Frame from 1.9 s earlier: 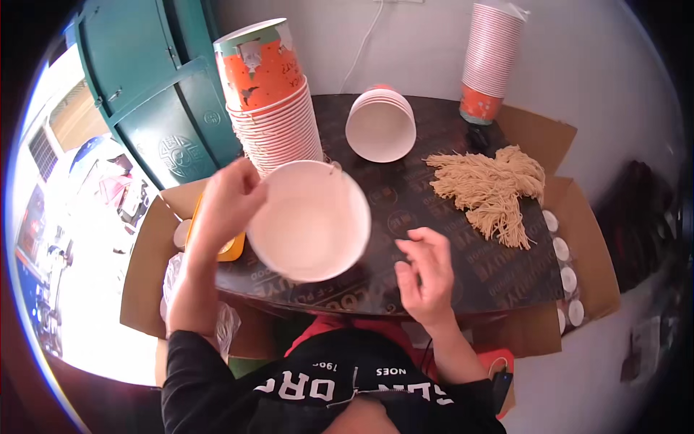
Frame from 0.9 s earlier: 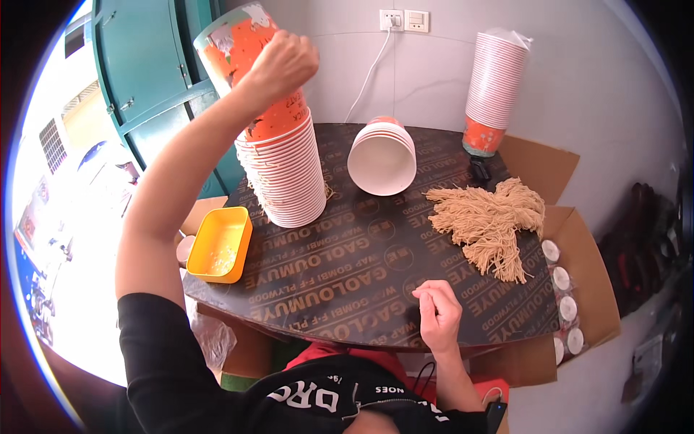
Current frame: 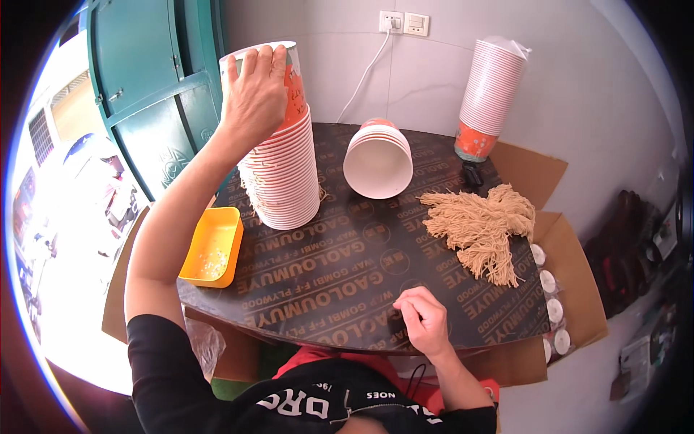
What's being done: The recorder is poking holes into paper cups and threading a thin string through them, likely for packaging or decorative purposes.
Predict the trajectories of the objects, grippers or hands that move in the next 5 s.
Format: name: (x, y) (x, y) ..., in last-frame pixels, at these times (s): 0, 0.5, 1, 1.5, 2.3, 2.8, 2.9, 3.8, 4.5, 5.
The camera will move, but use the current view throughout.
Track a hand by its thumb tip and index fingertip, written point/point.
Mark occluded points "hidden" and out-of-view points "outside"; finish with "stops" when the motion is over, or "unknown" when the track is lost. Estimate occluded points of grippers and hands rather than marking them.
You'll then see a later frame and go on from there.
orange and green paper tub: (378, 167) (378, 167) (378, 167) (378, 165) (373, 201) (365, 238) (356, 227) (338, 258) (361, 248) (370, 249)
left hand: (283, 81)/(278, 45) (327, 147)/(330, 134) (348, 176)/(339, 172) (349, 181)/(347, 172) (337, 191)/(352, 168) (324, 236)/(341, 196) (332, 257)/(350, 231) (352, 295)/(348, 283) (348, 293)/(346, 284) (345, 291)/(343, 287)
right hand: (406, 302)/(402, 304) (393, 257)/(393, 258) (407, 192)/(416, 183) (405, 183)/(412, 183) (420, 212)/(410, 229) (435, 245)/(423, 255) (425, 248)/(401, 256) (369, 294)/(370, 280) (356, 298)/(359, 292) (352, 298)/(356, 292)

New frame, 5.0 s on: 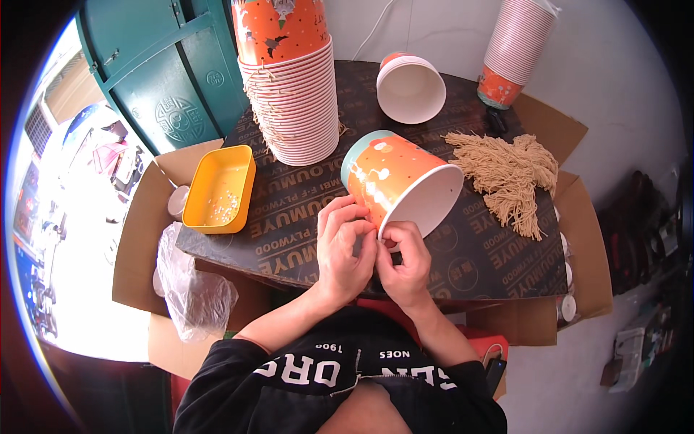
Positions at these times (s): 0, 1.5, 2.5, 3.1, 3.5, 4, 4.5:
orange and green paper tub: (400, 184) (397, 173) (397, 173) (397, 173) (397, 173) (397, 173) (383, 186)
piece of tan string: hidden hidden (503, 233) (451, 235) (443, 246) (459, 250) (469, 245)
left hand: (370, 231)/(370, 226) (183, 179)/(184, 168) (276, 193)/(280, 188) (378, 267)/(380, 245) (365, 247)/(366, 246) (358, 192)/(363, 178) (373, 221)/(377, 208)
right hand: (377, 240)/(384, 233) (493, 228)/(496, 222) (493, 261)/(496, 257) (392, 243)/(392, 218) (380, 252)/(379, 244) (404, 249)/(405, 254) (418, 243)/(422, 250)

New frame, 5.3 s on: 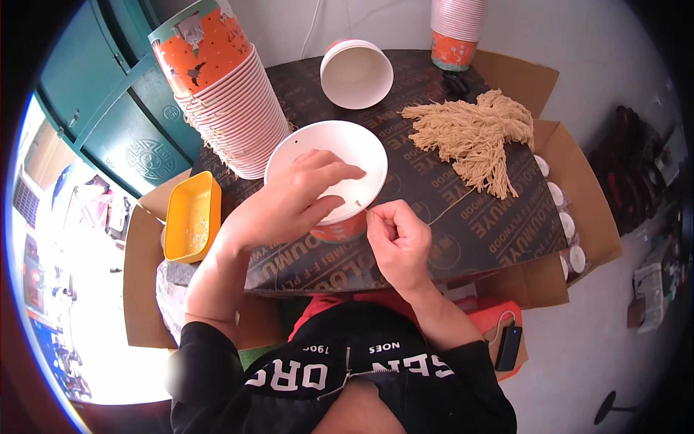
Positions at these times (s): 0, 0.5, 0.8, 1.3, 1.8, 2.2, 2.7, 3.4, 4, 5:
orange and green paper tub: (329, 179) (326, 180) (310, 177) (308, 180) (312, 180) (313, 179) (319, 179) (319, 179) (317, 173) (325, 171)
piece of tan string: (434, 220) (422, 221) (415, 211) (378, 174) (378, 152) (378, 156) (378, 151) (369, 168) (367, 164) (373, 169)
left hand: (332, 195)/(353, 169) (337, 208)/(332, 210) (346, 207)/(335, 217) (359, 183)/(358, 186) (357, 183)/(356, 184) (361, 184)/(359, 182) (368, 175)/(362, 183) (360, 179)/(355, 176) (355, 168)/(353, 160) (353, 168)/(350, 172)
right hand: (370, 218)/(373, 221) (364, 228)/(367, 227) (357, 216)/(359, 215) (395, 191)/(383, 188) (389, 165)/(380, 159) (399, 154)/(382, 157) (395, 164)/(385, 159) (373, 188)/(377, 186) (372, 168)/(363, 157) (377, 185)/(381, 182)

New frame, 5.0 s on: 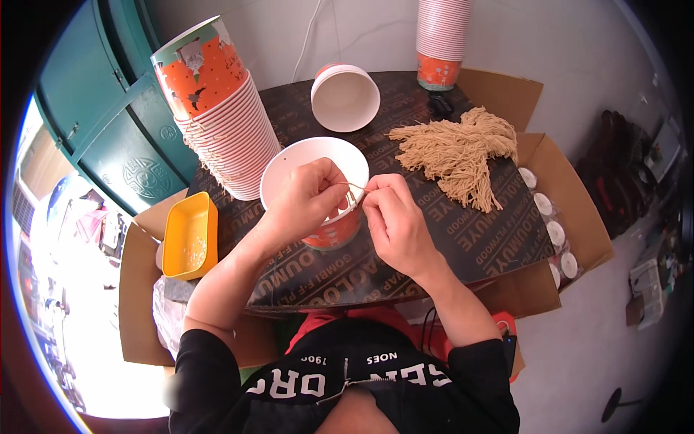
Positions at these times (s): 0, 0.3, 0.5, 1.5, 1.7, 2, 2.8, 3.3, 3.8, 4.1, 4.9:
piece of tan string: (362, 190) (358, 188) (355, 187) (351, 187) (351, 188) (352, 189) (361, 184) (361, 200) (361, 208) (361, 210) (362, 219)
left hand: (344, 189)/(340, 193) (347, 191)/(342, 189) (340, 196)/(337, 188) (344, 200)/(343, 194) (345, 195)/(341, 189) (339, 192)/(335, 186) (346, 190)/(342, 190) (335, 183)/(332, 188) (347, 202)/(344, 197) (348, 208)/(342, 201) (353, 212)/(349, 214)
right hand: (366, 204)/(370, 202) (368, 198)/(364, 186) (366, 194)/(359, 183) (354, 196)/(359, 193) (355, 194)/(358, 192) (358, 191)/(356, 188) (365, 197)/(371, 194) (366, 216)/(369, 212) (366, 202)/(365, 209) (364, 201)/(358, 212) (366, 217)/(353, 209)

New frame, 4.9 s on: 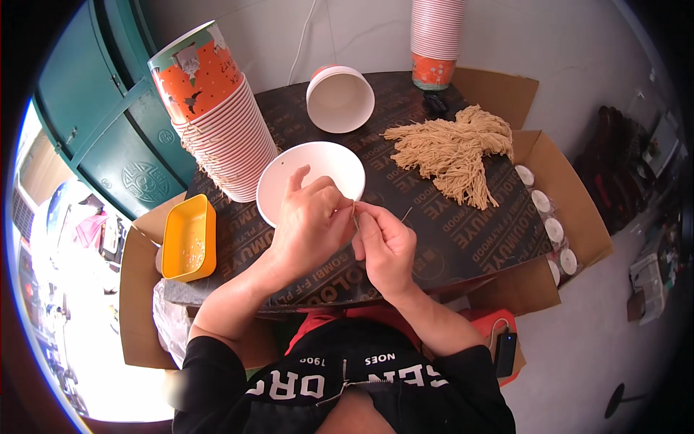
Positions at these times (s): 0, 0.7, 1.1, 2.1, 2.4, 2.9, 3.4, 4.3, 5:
orange and green paper tub: (313, 195) (314, 194) (314, 194) (299, 198) (303, 190) stops
piece of tan string: (357, 217) (375, 220) (365, 229) (387, 180) (362, 189) (369, 190) (353, 184) (343, 175) (348, 176)
left hand: (348, 211)/(344, 212) (334, 205)/(333, 206) (333, 203)/(329, 206) (308, 232)/(309, 221) (332, 230)/(339, 213) (351, 271)/(351, 277) (323, 255)/(320, 257) (292, 248)/(292, 257) (318, 215)/(327, 208)
right hand: (361, 215)/(348, 208) (384, 217)/(386, 222) (384, 225)/(381, 236) (427, 195)/(416, 194) (418, 197)/(400, 197) (397, 211)/(389, 197) (347, 254)/(347, 249) (337, 226)/(345, 236) (334, 224)/(340, 231)

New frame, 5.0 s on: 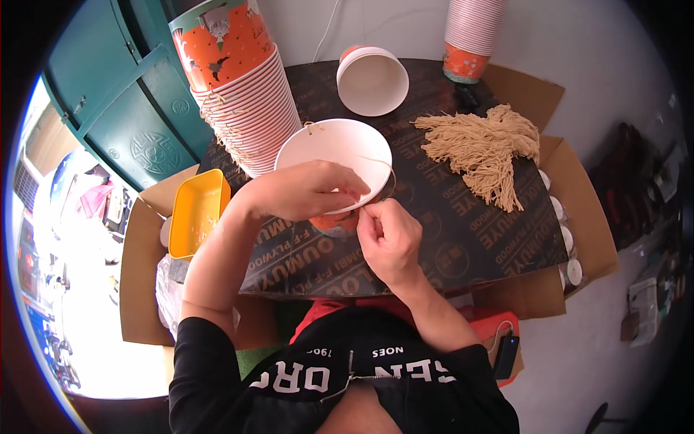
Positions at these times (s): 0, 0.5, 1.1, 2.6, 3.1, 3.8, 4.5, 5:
orange and green paper tub: (333, 174) (326, 193) (330, 199) (334, 194) (336, 191) stops
piece of tan string: (384, 163) (391, 169) (398, 185) (383, 186) (385, 197) (388, 205) (385, 207) (377, 204)
left hand: (349, 202)/(357, 195) (360, 200)/(354, 203) (380, 208)/(380, 211) (371, 211)/(368, 202) (377, 199)/(367, 197) (379, 200)/(370, 197) (370, 190)/(363, 194) (373, 174)/(368, 179)
right hand: (363, 212)/(371, 220) (392, 212)/(395, 207) (415, 201)/(414, 188) (396, 197)/(393, 190) (391, 200)/(386, 191) (397, 209)/(403, 206) (394, 217)/(396, 214) (390, 213)/(395, 207)

